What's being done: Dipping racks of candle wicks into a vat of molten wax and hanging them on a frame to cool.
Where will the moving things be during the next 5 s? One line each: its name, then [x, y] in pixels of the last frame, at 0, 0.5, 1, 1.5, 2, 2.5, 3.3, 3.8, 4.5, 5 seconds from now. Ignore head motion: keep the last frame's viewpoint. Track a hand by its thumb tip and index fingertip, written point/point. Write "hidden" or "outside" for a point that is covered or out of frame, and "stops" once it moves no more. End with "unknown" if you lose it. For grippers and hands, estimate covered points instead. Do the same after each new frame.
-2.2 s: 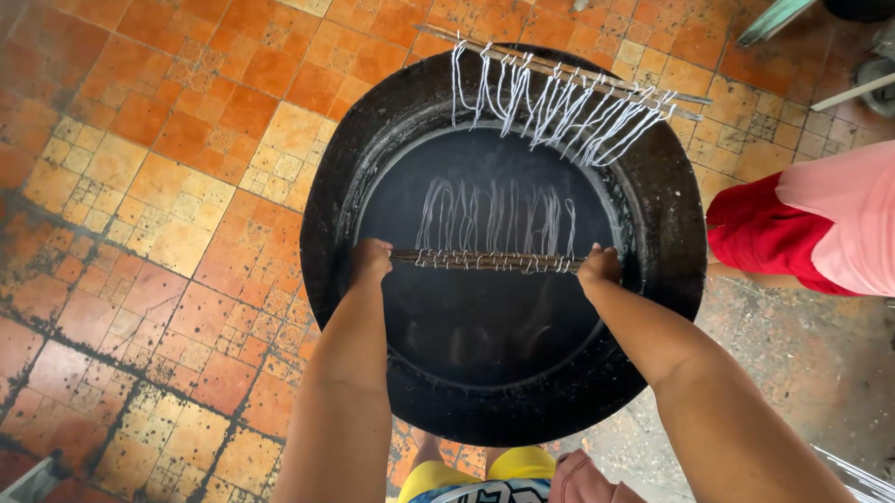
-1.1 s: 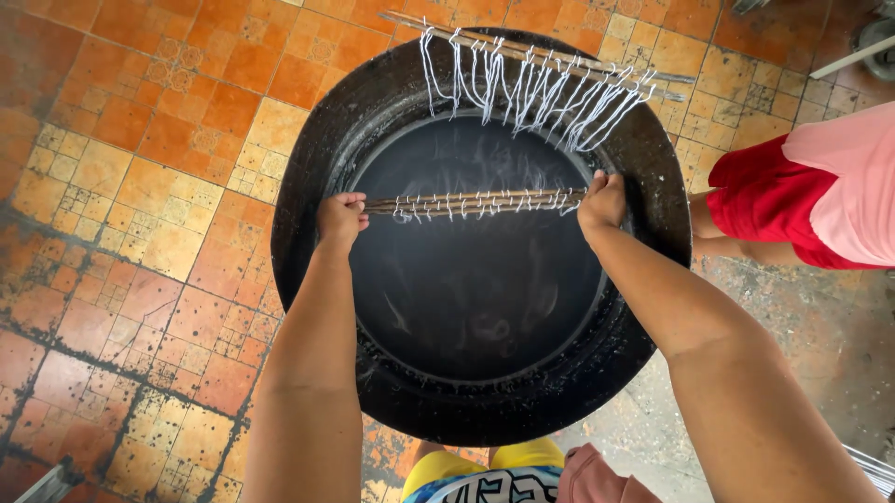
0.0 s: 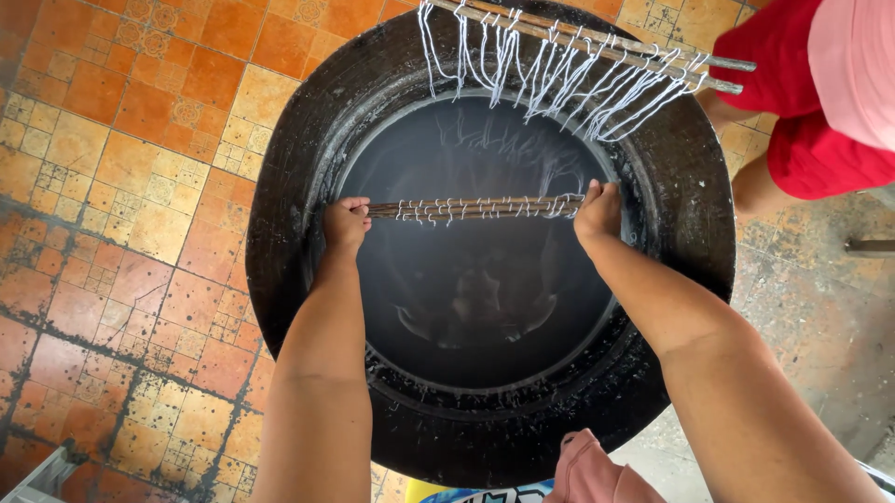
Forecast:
bundle of wooden rods with white wicks: [473, 208] [469, 211] [470, 197] [470, 195] [472, 185] [469, 190] [469, 194] [468, 196] [499, 265] [510, 399]
left hand: [366, 206]/[368, 199] [363, 210]/[365, 202] [359, 198]/[361, 190] [358, 196]/[359, 188] [351, 189]/[353, 181] [356, 195]/[356, 188] [357, 199]/[358, 192] [354, 204]/[355, 197] [315, 272]/[316, 256] [310, 414]/[309, 398]
right hand: [595, 179]/[597, 190] [589, 185]/[592, 195] [598, 167]/[592, 179] [590, 174]/[583, 178] [603, 159]/[595, 163] [588, 165]/[581, 168] [585, 173]/[583, 173] [584, 175]/[583, 174] [680, 239]/[675, 236] [708, 381]/[703, 373]

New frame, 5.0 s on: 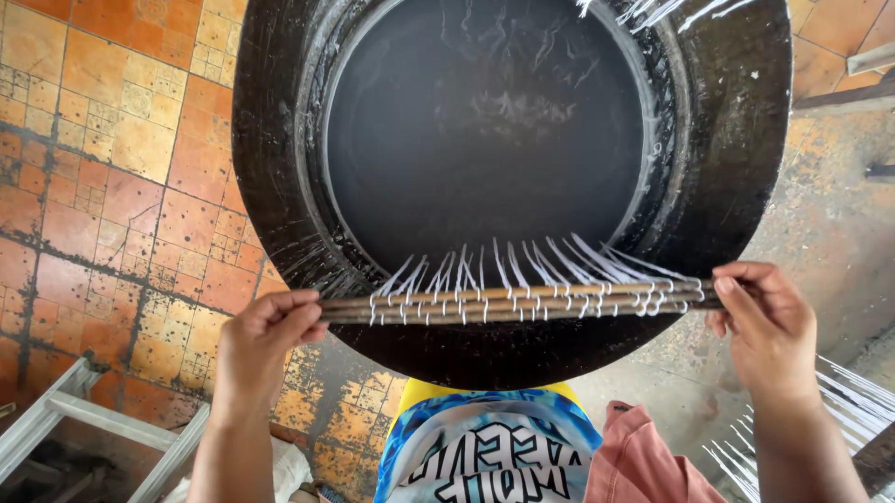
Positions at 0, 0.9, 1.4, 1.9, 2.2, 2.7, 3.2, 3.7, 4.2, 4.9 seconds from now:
bundle of wooden rods with white wicks: [517, 303] [508, 366] [501, 367] [503, 366] [504, 360] [486, 361] stops
single wooden rod with white wicks: hidden hidden hidden [502, 356] [503, 349] [510, 325] [479, 263] [413, 262] [233, 444] outside
left hand: [312, 316]/[311, 301] [315, 368]/[316, 360] [314, 371]/[314, 361] [377, 351]/[378, 337] [446, 352]/[449, 333] [445, 338]/[449, 321] [404, 282]/[409, 267] [299, 286]/[307, 256] outside/[2, 410] unknown
right hand: [725, 285]/[721, 278] [691, 354]/[693, 346] [681, 355]/[682, 342] [681, 352]/[682, 338] [676, 344]/[680, 339] [716, 366]/[741, 361] [569, 437]/[570, 413] [812, 472]/[885, 465] outside outside

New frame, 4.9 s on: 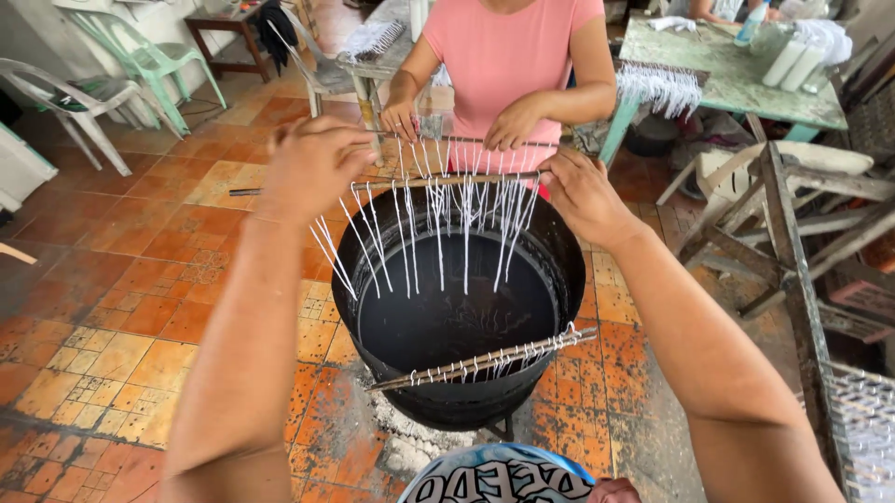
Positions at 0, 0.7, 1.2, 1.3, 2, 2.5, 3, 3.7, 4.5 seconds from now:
single wooden rod with white wicks: [406, 183] [425, 184] [422, 183] [417, 183] [404, 180] [401, 176] [400, 181] [401, 175] [401, 167]
left hand: [374, 156]/[375, 141] [522, 178]/[520, 175] [492, 176]/[488, 175] [499, 176]/[494, 177] [447, 176]/[443, 176] [399, 144]/[398, 133] [416, 178]/[413, 180] [373, 177]/[372, 177] [325, 173]/[326, 169]
right hand: [543, 177]/[539, 174] [558, 175]/[553, 174] [564, 167]/[561, 177] [562, 168]/[559, 179] [558, 166]/[552, 172] [558, 164]/[553, 170] [552, 165]/[547, 169] [555, 160]/[547, 165] [559, 152]/[555, 159]

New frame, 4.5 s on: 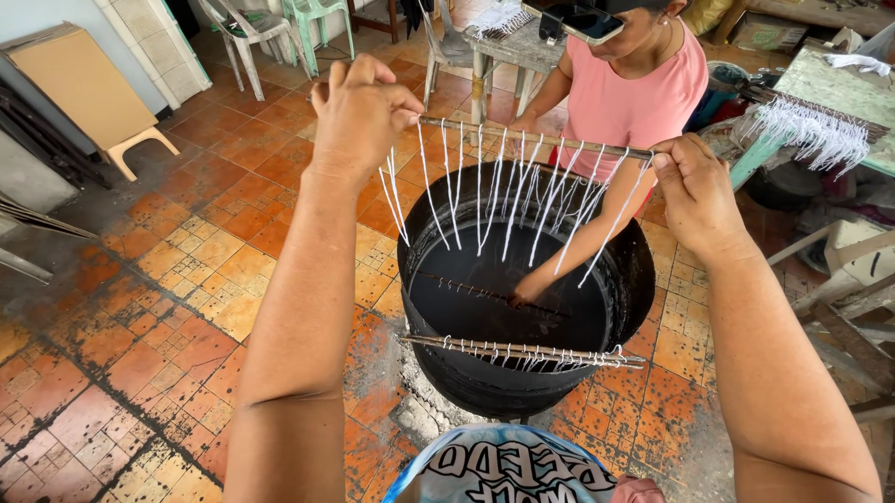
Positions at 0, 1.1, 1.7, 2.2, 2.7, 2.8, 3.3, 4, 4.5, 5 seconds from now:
single wooden rod with white wicks: [489, 130] [506, 116] [547, 114] [698, 171] outside outside hidden hidden hidden hidden
left hand: [418, 117]/[419, 114] [400, 93]/[400, 94] [394, 107]/[400, 51] [468, 184]/[472, 150] [539, 381]/[546, 377] [562, 444]/[575, 444] outside unknown
right hand: [661, 156]/[654, 163] [688, 150]/[680, 154] [740, 162]/[730, 168] outside unknown

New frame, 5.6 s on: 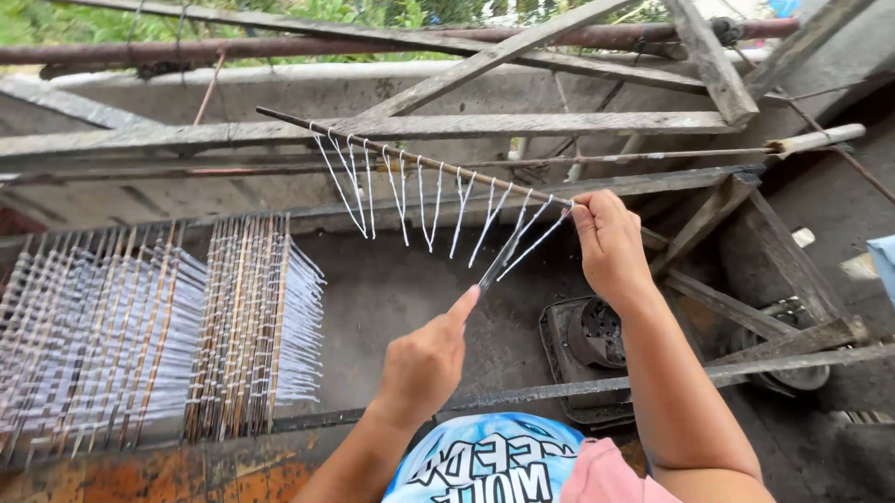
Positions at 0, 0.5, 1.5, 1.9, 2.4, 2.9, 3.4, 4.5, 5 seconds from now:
single wooden rod with white wicks: [420, 159] [388, 165] [403, 178] [400, 189] [408, 184] [417, 195] [418, 190] [429, 190] [429, 196]
knife with a dark handle: [494, 271] [470, 280] [463, 264] [454, 277] [430, 328] [451, 260] [442, 284] [427, 296] [395, 246]
left hand: [454, 328]/[477, 291] [445, 330]/[461, 297] [427, 322]/[450, 279] [418, 332]/[442, 291] [403, 365]/[419, 337] [410, 325]/[434, 280] [411, 336]/[429, 301] [402, 341]/[416, 310] [374, 312]/[386, 269]
right hand: [575, 206]/[569, 210] [551, 202]/[547, 206] [563, 218]/[560, 221] [562, 227]/[558, 230] [576, 226]/[569, 229] [573, 233]/[568, 235] [583, 229]/[578, 231] stops

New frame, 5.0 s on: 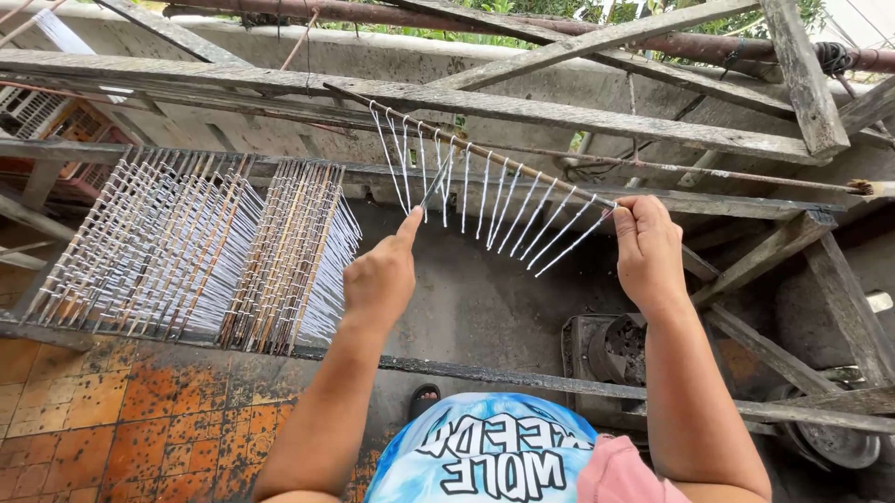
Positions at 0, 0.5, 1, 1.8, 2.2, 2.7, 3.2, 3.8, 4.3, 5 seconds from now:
single wooden rod with white wicks: [473, 147] [471, 143] [485, 148] [497, 142] [494, 152] [491, 202] [513, 241] [522, 259] [521, 269] [528, 276]
knife with a dark handle: [432, 189] [432, 259] [395, 172] [413, 257] [331, 211] [348, 91] [448, 143] [554, 174] [588, 186] [589, 191]
left hand: [401, 249]/[419, 210] [405, 297]/[422, 274] [372, 234]/[380, 194] [388, 292]/[403, 269] [333, 266]/[324, 231] [388, 198]/[389, 185] [446, 235]/[441, 233] [529, 261]/[520, 266] [557, 275]/[555, 273] [566, 280]/[565, 276]
right hand: [621, 207]/[613, 213] [623, 208]/[613, 213] [634, 209]/[624, 214] [657, 212]/[641, 217] [653, 216]/[638, 222] [665, 236]/[654, 241] [686, 262]/[671, 266] [690, 271]/[677, 278] [688, 280]/[673, 286] [694, 285]/[678, 291]

